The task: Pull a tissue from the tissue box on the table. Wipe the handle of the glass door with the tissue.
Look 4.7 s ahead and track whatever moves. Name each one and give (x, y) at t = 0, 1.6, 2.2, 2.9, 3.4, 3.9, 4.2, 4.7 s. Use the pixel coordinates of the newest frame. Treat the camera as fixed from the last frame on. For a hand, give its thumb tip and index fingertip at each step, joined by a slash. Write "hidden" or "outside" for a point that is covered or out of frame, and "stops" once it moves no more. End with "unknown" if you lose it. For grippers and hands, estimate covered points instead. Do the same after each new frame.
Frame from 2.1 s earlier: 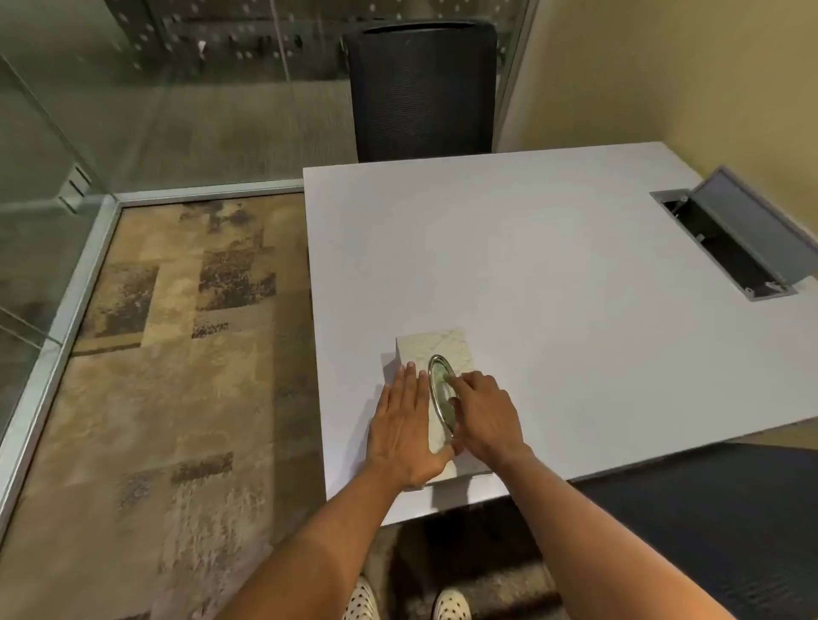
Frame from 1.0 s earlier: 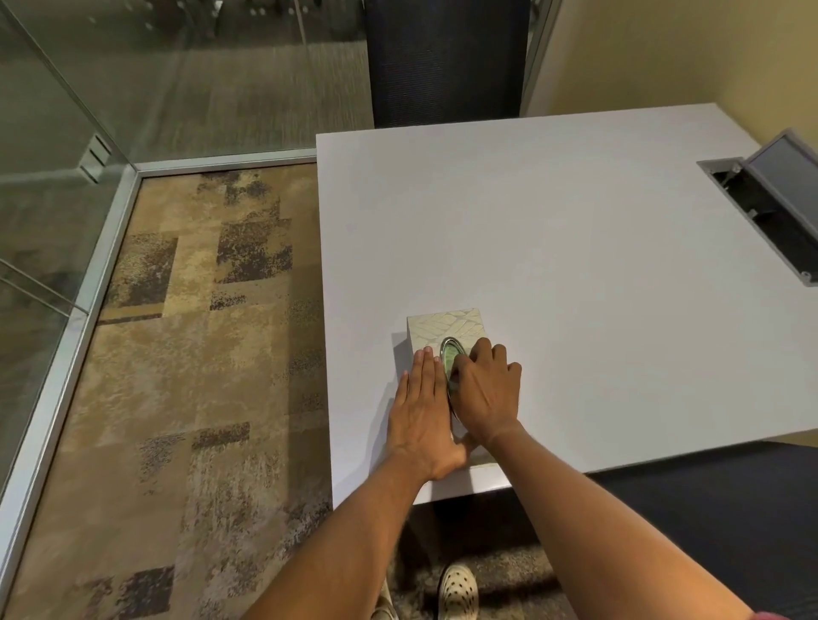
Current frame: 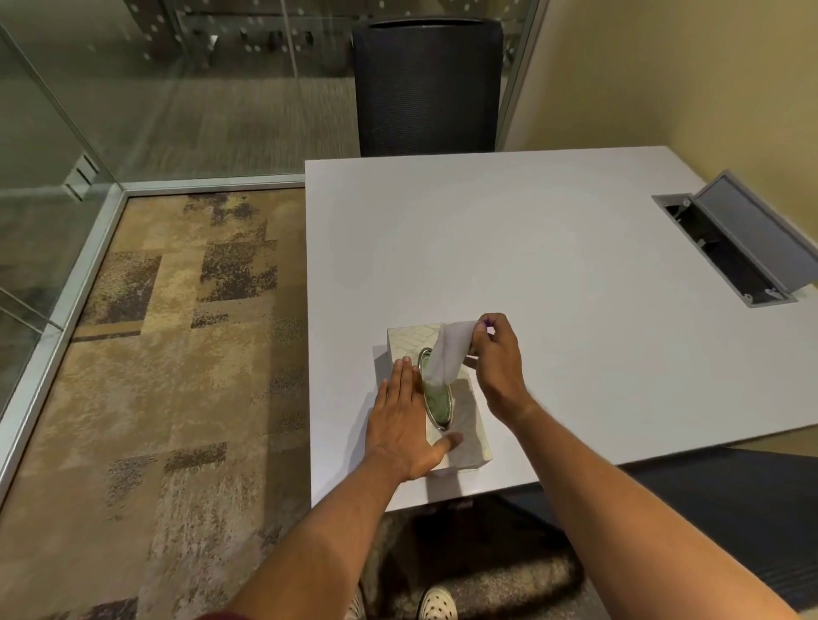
white tissue: (449, 350) (186, 327) hidden hidden hidden hidden hidden hidden
left hand: (464, 430)/(417, 361) (159, 438)/outside unknown
right hand: (480, 326)/(471, 330) (226, 338)/(180, 293) unknown

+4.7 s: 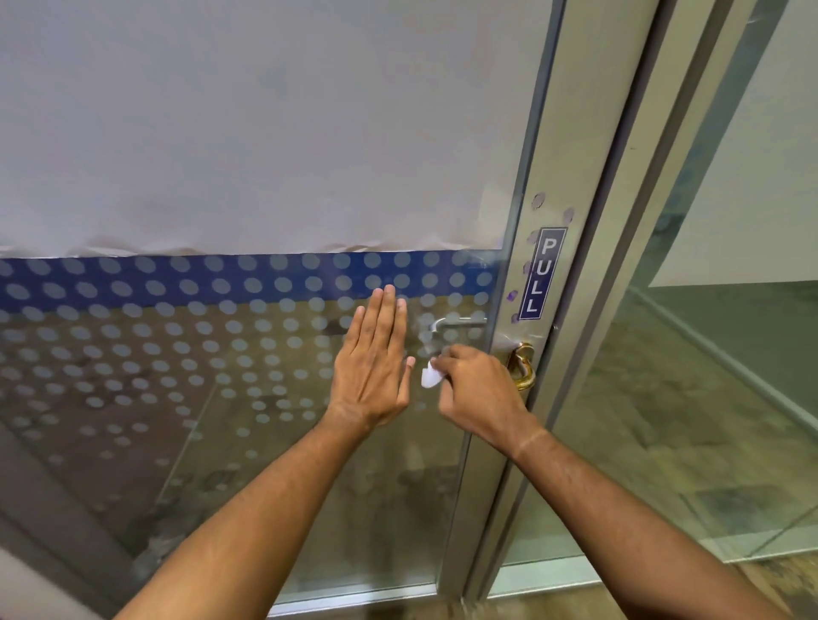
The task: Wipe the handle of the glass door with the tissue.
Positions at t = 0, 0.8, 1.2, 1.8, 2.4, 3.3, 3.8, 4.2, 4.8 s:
white tissue: (432, 375) (436, 365) (446, 379) (505, 386) (512, 376) (545, 390) (525, 356) (533, 372) (540, 351)
left hand: (408, 355)/(393, 297) (421, 329)/(407, 278) (429, 325)/(410, 278) (431, 326)/(412, 279) (431, 327)/(412, 279) (435, 329)/(417, 275) (437, 327)/(425, 276) stops
right hand: (444, 377)/(431, 366) (451, 393)/(449, 362) (463, 384)/(460, 368) (508, 381)/(503, 372) (537, 403)/(523, 365) (552, 401)/(556, 379) (542, 379)/(535, 348) (523, 387)/(526, 363) (541, 363)/(546, 345)

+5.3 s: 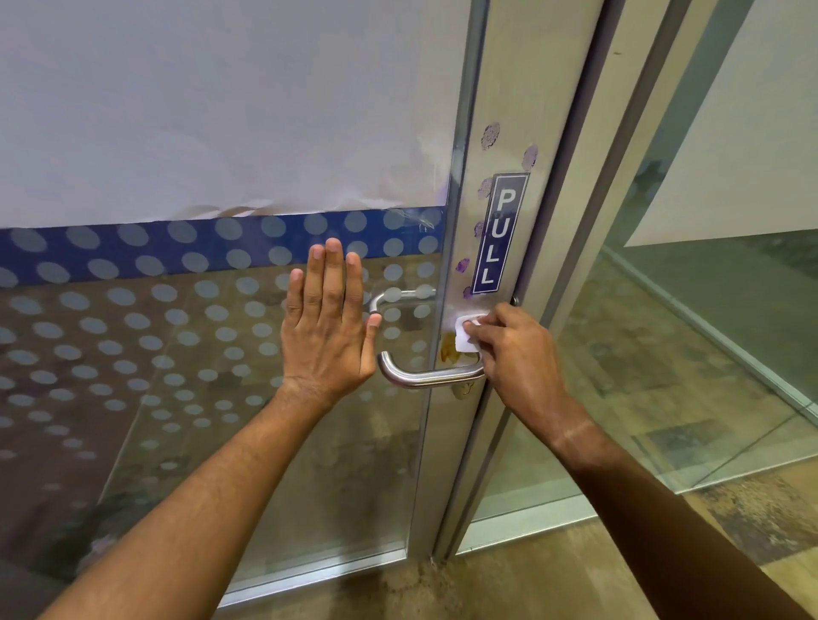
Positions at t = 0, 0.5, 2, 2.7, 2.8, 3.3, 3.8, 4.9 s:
white tissue: (468, 332) (458, 338) (475, 354) (469, 361) (464, 360) (435, 347) (436, 341) (460, 392)
right hand: (478, 339)/(469, 326) (476, 352)/(468, 330) (470, 365)/(476, 348) (462, 382)/(461, 370) (458, 389)/(459, 374) (427, 383)/(446, 344) (435, 390)/(438, 333) (477, 398)/(463, 397)

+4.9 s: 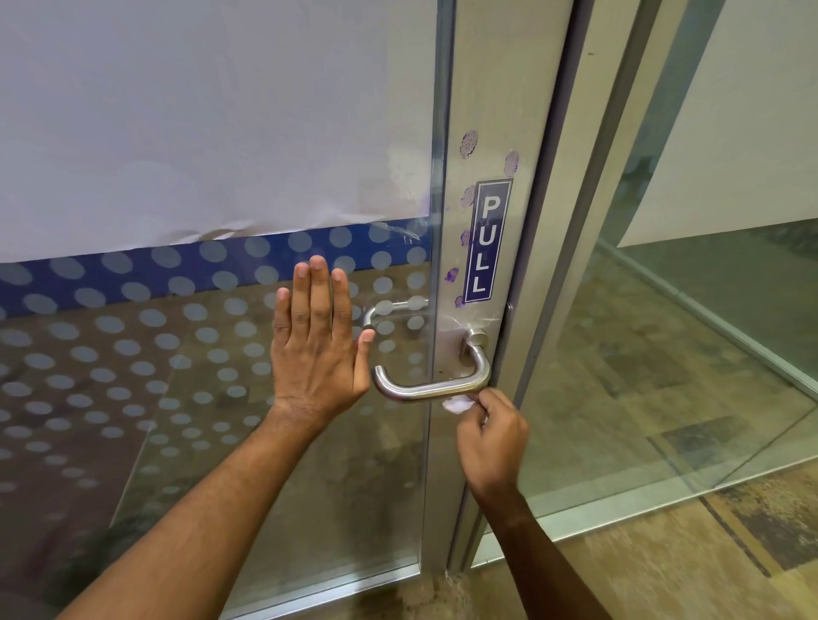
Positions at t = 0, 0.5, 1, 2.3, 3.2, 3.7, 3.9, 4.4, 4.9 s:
white tissue: (459, 403) (479, 403) (453, 374) (452, 389) (457, 372) (455, 370) (489, 362) (471, 373) (451, 356)
right hand: (477, 409)/(462, 408) (467, 404)/(465, 392) (467, 387)/(479, 376) (404, 419)/(418, 394) (446, 388)/(454, 370) (460, 391)/(458, 377) (481, 370)/(497, 357) (478, 374)/(483, 355) (441, 367)/(464, 355)

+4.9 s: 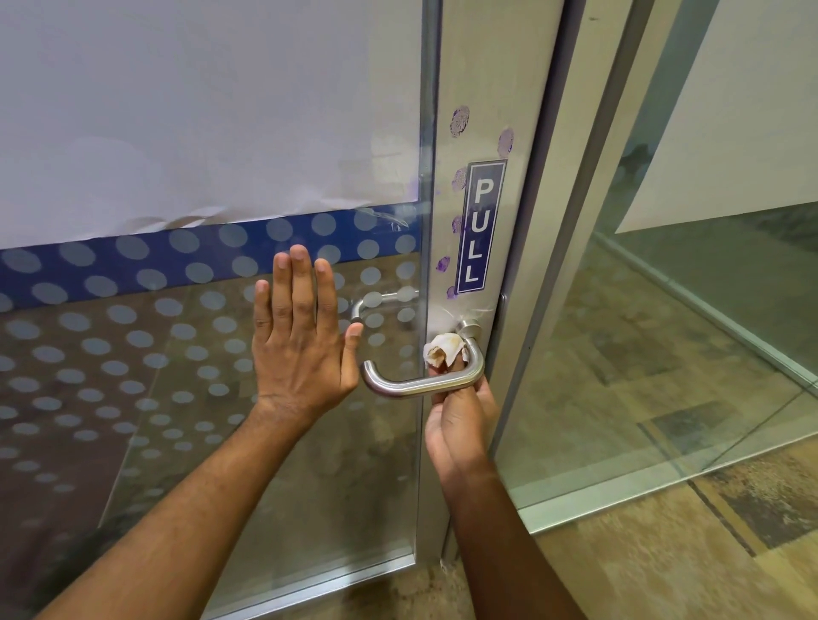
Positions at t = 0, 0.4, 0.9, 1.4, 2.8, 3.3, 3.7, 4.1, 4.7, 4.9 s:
white tissue: (444, 349) (445, 359) (456, 328) hidden (450, 341) (478, 347) (474, 349) (471, 351) (447, 365) (444, 360)
right hand: (433, 361)/(457, 347) (447, 370)/(467, 356) (459, 339)/(453, 326) (446, 366)/(449, 361) (463, 351)/(457, 344) (474, 357)/(487, 338) unknown

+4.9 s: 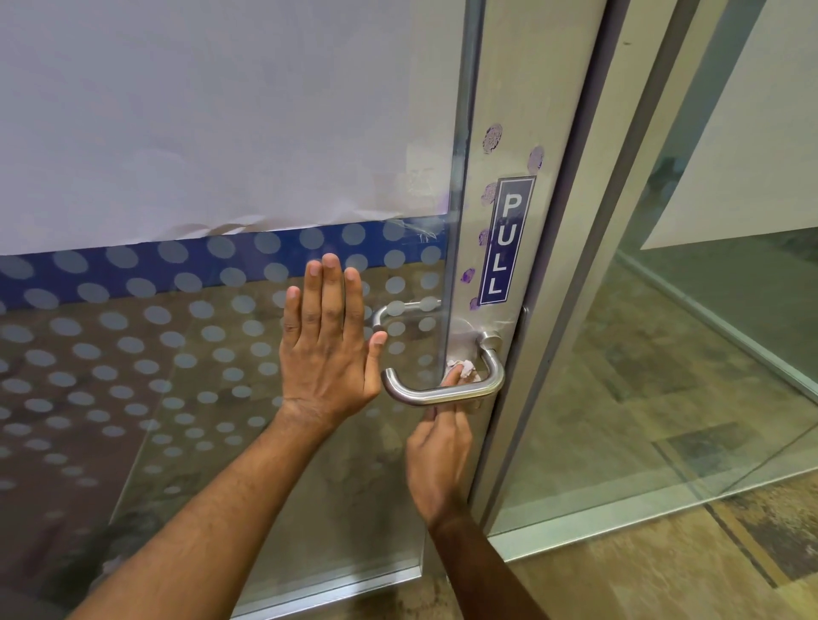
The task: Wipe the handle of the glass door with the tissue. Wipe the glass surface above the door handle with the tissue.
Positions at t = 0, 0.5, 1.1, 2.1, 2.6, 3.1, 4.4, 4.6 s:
white tissue: (463, 371) (443, 378) (540, 317) (508, 126) (504, 124) (523, 121) (509, 132) (502, 199)
left hand: (378, 327)/(343, 262) (378, 327)/(344, 261) (385, 325)/(349, 247) (390, 189)/(337, 69) (399, 186)/(338, 69) (400, 185)/(339, 71) (403, 189)/(340, 71) (405, 192)/(337, 71)
right hand: (432, 426)/(450, 379) (449, 433)/(443, 426) (538, 343)/(558, 301) (448, 194)/(513, 120) (439, 191)/(506, 114) (472, 170)/(539, 92) (438, 212)/(501, 129) (437, 270)/(483, 197)

